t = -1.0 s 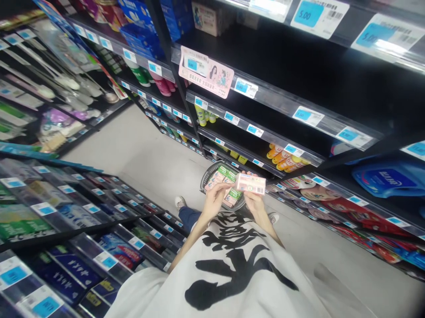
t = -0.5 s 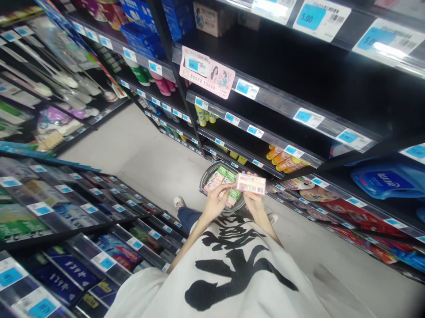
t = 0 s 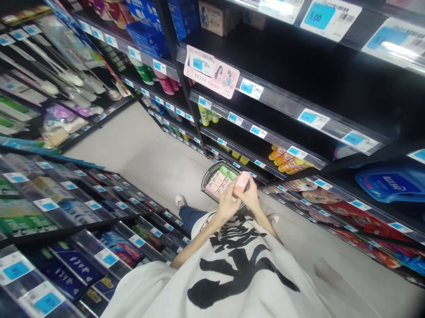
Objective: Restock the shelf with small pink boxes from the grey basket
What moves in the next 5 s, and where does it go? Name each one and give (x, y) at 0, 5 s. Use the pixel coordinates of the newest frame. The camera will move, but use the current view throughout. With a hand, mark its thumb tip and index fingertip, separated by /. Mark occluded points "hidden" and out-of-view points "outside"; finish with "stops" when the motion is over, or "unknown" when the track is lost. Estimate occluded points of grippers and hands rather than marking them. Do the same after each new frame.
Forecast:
left hand: (239, 196)/(238, 180) (198, 216)/(196, 216)
right hand: (232, 189)/(239, 174) (230, 83)/(225, 62)

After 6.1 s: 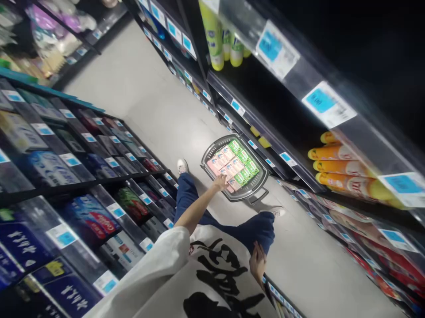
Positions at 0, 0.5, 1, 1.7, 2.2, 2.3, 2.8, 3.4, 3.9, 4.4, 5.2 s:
small pink box: (236, 165) (235, 164) (241, 169) (227, 193) (145, 165) (141, 162) (84, 140) (33, 95) hidden hidden hidden
left hand: (230, 184)/(227, 176) (241, 172)/(234, 160) (247, 175)/(239, 161) (225, 189)/(235, 196) (137, 157)/(152, 173) (123, 149)/(142, 169) (30, 116)/(89, 148) unknown
right hand: (255, 248)/(249, 241) (267, 259)/(269, 246) (270, 259)/(274, 247) unknown

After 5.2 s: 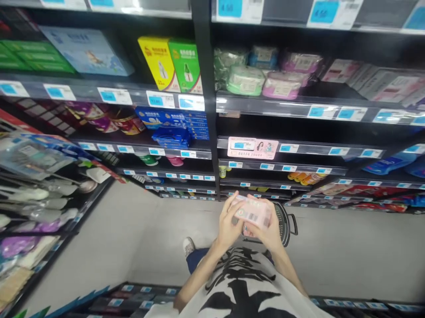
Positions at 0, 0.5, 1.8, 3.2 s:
small pink box: (252, 211) (250, 212) (242, 226) (241, 222)
left hand: (243, 211)/(246, 199) (253, 222)/(252, 210) (238, 226)/(239, 220) (241, 225)/(233, 212)
right hand: (248, 219)/(260, 199) (256, 221)/(256, 209) (249, 249)/(253, 227) (247, 230)/(249, 219)

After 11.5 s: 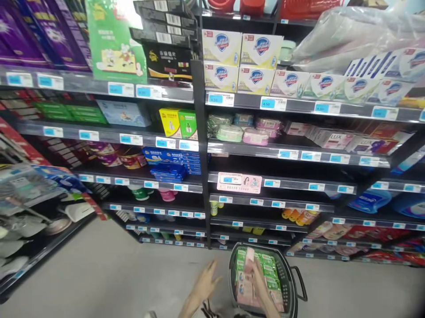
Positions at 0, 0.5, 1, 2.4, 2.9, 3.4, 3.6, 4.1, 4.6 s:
small pink box: (249, 260) (229, 262) (228, 279) (213, 286) (210, 293) (211, 293) (229, 281) (232, 281) (235, 294)
left hand: (229, 275)/(227, 253) (227, 264)/(217, 246) (220, 280)/(214, 259) unknown
right hand: (250, 257)/(249, 250) (240, 264)/(240, 259) (241, 273)/(239, 274) (218, 315)/(205, 307) outside (213, 313)/(217, 286) (230, 286)/(233, 274) (238, 280)/(236, 275) (228, 302)/(232, 283)

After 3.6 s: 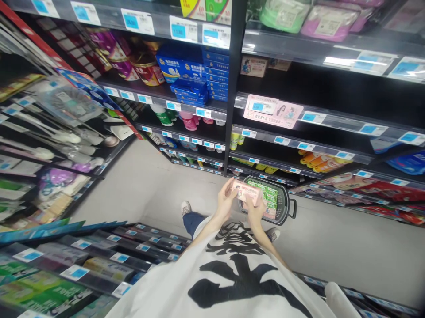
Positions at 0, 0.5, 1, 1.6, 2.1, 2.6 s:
small pink box: (246, 193) (249, 193) (252, 199) (248, 195) (240, 194) (264, 169)
left hand: (239, 189)/(234, 178) (239, 190)/(233, 181) (237, 195)/(234, 192) (242, 191)/(246, 181) (234, 176)/(238, 179) (242, 155)/(246, 156)
right hand: (247, 195)/(249, 190) (254, 193)/(252, 190) (245, 202)/(250, 193) (252, 188)/(246, 187) (245, 189)/(238, 193) (264, 169)/(262, 169)

